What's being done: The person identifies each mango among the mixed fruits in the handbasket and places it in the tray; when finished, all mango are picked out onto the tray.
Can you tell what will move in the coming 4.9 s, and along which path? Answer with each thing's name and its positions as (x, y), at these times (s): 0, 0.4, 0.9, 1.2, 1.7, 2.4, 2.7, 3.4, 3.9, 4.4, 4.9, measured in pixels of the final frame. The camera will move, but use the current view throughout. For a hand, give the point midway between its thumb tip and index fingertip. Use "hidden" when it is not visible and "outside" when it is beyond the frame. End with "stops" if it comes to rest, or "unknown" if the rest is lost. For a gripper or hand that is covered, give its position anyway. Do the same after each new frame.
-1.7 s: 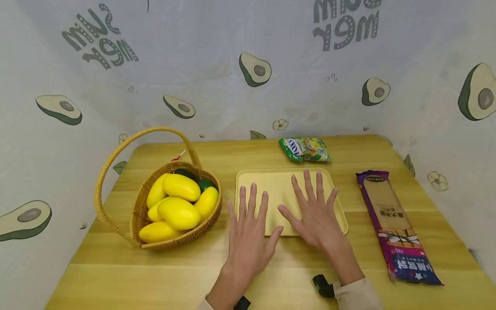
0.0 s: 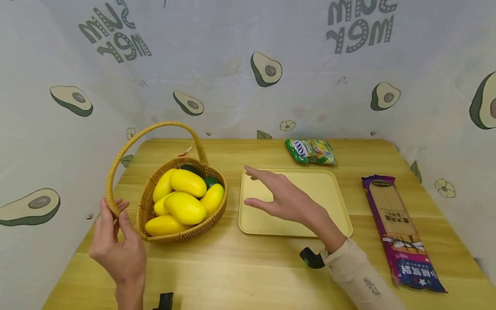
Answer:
yellow mango: (188, 183) (188, 183) (187, 183) (187, 183) (186, 181) (221, 165) (244, 160) (259, 170) (260, 172) stops
right hand: (254, 186) (214, 181) (196, 179) (196, 184) (194, 180) (234, 164) (258, 160) (273, 168) stops

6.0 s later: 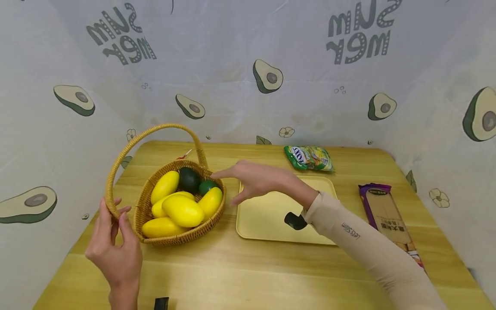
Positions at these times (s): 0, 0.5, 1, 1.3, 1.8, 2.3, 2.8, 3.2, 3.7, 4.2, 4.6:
yellow mango: (184, 211) (184, 211) (183, 212) (182, 212) (179, 202) (193, 191) (214, 184) (236, 187) (254, 188) (258, 194) (257, 197)
right hand: (229, 193) (195, 206) (192, 210) (192, 211) (192, 201) (208, 190) (231, 184) (253, 187) (274, 187) (277, 192) (276, 195)

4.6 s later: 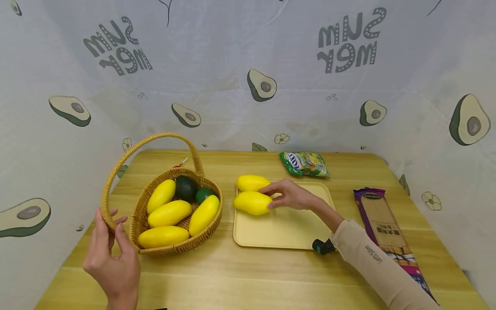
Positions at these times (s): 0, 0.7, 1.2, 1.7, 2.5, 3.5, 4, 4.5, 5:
right hand: (273, 200) (275, 200) (276, 203) (276, 206) (254, 183) (171, 187) (170, 186) (172, 187) (172, 190)

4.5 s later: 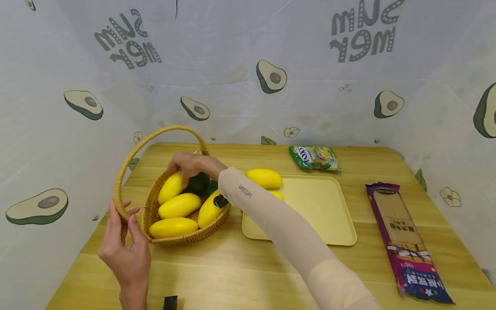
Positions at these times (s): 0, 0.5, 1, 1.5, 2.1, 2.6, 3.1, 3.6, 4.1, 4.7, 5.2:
yellow mango: (171, 187) (172, 186) (173, 178) (199, 180) (230, 184) (249, 192) (263, 210) (267, 224) stops
right hand: (181, 180) (181, 183) (185, 176) (211, 173) (246, 180) (267, 191) (282, 212) (285, 226) (284, 229) stops

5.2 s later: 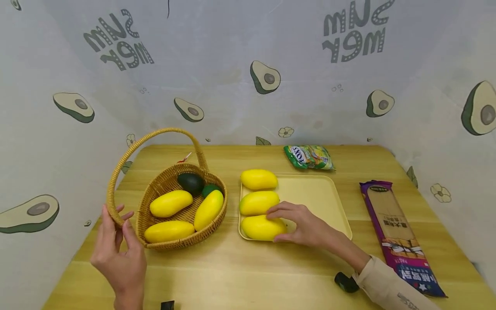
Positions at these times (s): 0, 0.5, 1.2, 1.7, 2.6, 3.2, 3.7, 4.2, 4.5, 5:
yellow mango: (171, 203) (171, 203) (171, 203) (170, 201) (171, 201) (172, 203) (177, 196) (200, 193) (226, 185) (272, 171)
right hand: (278, 231) (261, 221) (217, 210) (183, 196) (177, 194) (178, 199) (181, 189) (207, 188) (238, 181) (288, 170)

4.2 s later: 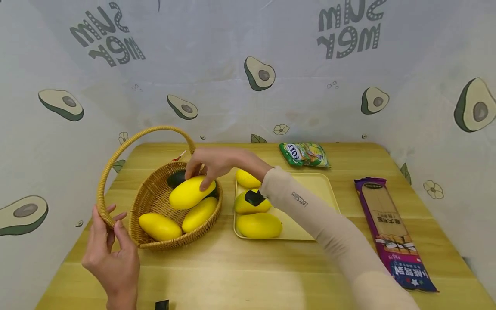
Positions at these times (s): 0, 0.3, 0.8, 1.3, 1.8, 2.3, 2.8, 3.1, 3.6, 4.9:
yellow mango: (192, 192) (218, 184) (265, 169) (293, 172) (301, 175) (298, 178) stops
yellow mango: (200, 215) (200, 215) (200, 215) (200, 215) (200, 215) (200, 215) (200, 215) (200, 215) (200, 215) (189, 210)
right hand: (200, 186) (231, 179) (281, 168) (309, 170) (316, 173) (313, 175) (312, 176) (311, 175) (285, 162) (190, 208)

